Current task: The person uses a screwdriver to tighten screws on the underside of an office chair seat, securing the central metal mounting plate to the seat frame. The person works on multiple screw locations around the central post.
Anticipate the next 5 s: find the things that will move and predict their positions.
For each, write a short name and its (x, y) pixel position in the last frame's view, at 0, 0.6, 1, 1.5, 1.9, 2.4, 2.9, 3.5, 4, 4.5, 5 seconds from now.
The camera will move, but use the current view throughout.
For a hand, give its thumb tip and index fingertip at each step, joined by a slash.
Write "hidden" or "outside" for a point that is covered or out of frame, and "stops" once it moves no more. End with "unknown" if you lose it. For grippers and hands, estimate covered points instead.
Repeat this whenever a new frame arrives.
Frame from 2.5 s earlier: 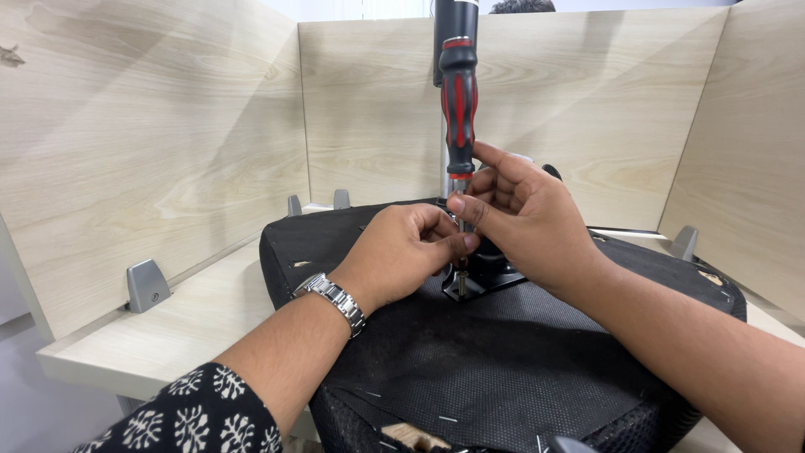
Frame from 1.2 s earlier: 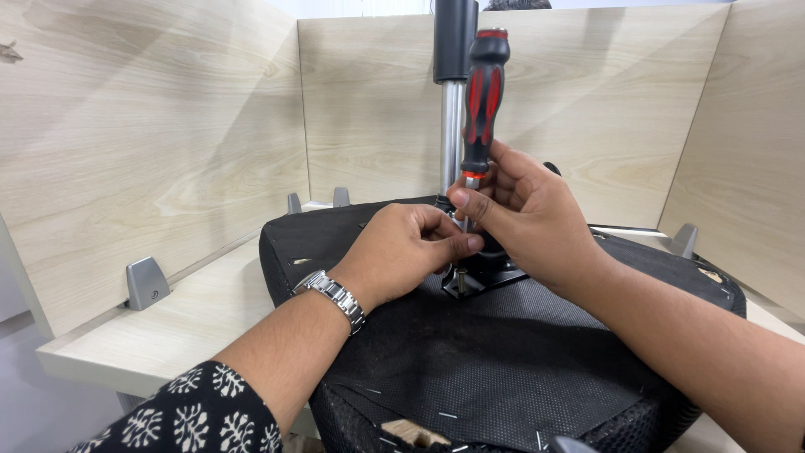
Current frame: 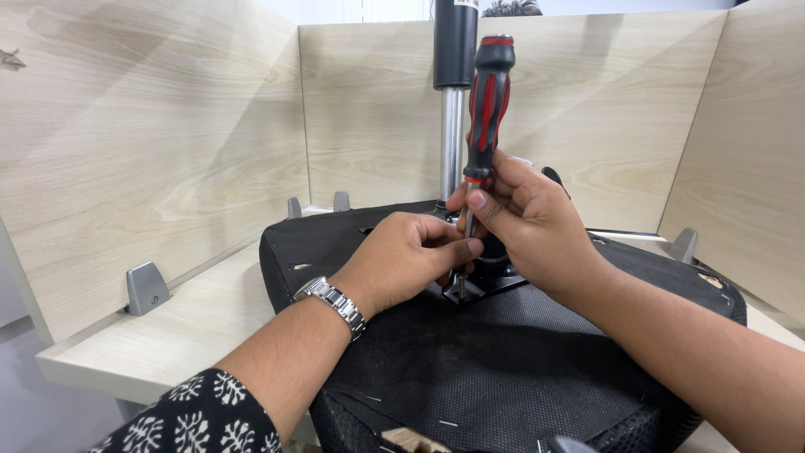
red and black screwdriver: (481, 151) (462, 152) (459, 153) (454, 154) (428, 178) (420, 190) stops
left hand: (482, 248)/(472, 262) (484, 258)/(452, 266) (485, 257)/(451, 265) (479, 224)/(467, 254) (444, 200)/(439, 245) (432, 213)/(426, 259) (433, 217)/(429, 261) stops
right hand: (470, 193)/(459, 163) (459, 204)/(473, 149) (462, 206)/(465, 158) (458, 209)/(460, 165) (463, 206)/(455, 202) (443, 286)/(440, 277) (446, 281)/(426, 279) (446, 286)/(432, 275) (458, 282)/(434, 274) (449, 288)/(439, 267) (458, 281)/(434, 267)

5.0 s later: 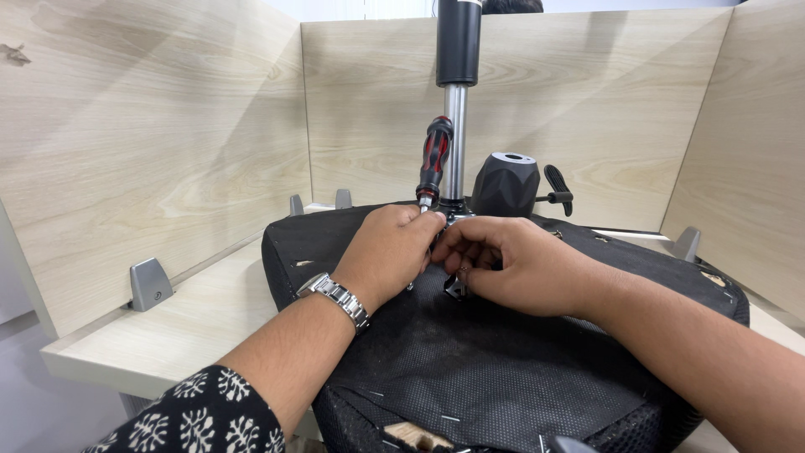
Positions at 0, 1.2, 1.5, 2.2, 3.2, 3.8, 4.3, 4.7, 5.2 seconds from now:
small brass-colored screw: (462, 283) (461, 281) (461, 281) (461, 275) hidden (459, 274) (458, 271) (463, 259) hidden
right hand: (460, 277)/(437, 263) (455, 280)/(434, 266) (460, 279)/(433, 262) (450, 282)/(439, 264) (450, 272)/(435, 257) (454, 284)/(436, 265) (453, 278)/(435, 260) (463, 255)/(449, 241) (561, 139)/(572, 116)

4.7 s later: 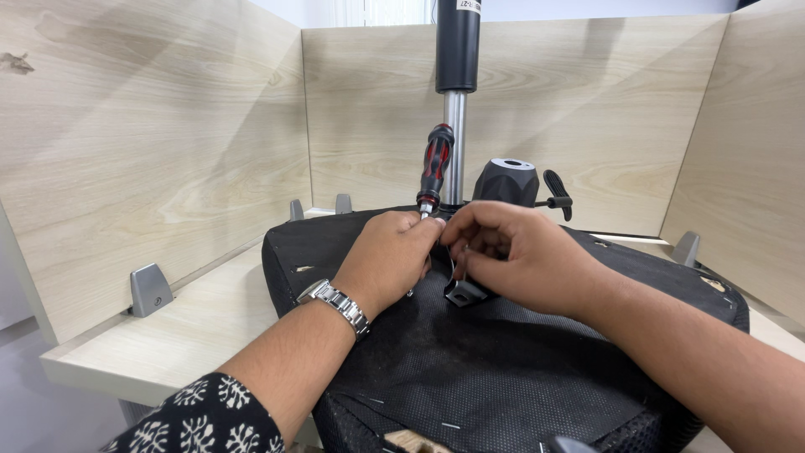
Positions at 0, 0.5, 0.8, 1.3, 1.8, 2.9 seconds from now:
red and black screwdriver: (429, 195) (427, 196) (426, 197) (429, 196) (419, 200) (396, 235)
left hand: (437, 219)/(432, 266) (436, 220)/(427, 264) (436, 220)/(426, 262) (437, 218)/(427, 262) (433, 229)/(435, 231) (408, 241)/(416, 262)
right hand: (463, 260)/(448, 247) (559, 145)/(569, 122) (561, 173)/(570, 160) (542, 237)/(526, 223) (535, 231)/(528, 225) (486, 271)/(524, 219)

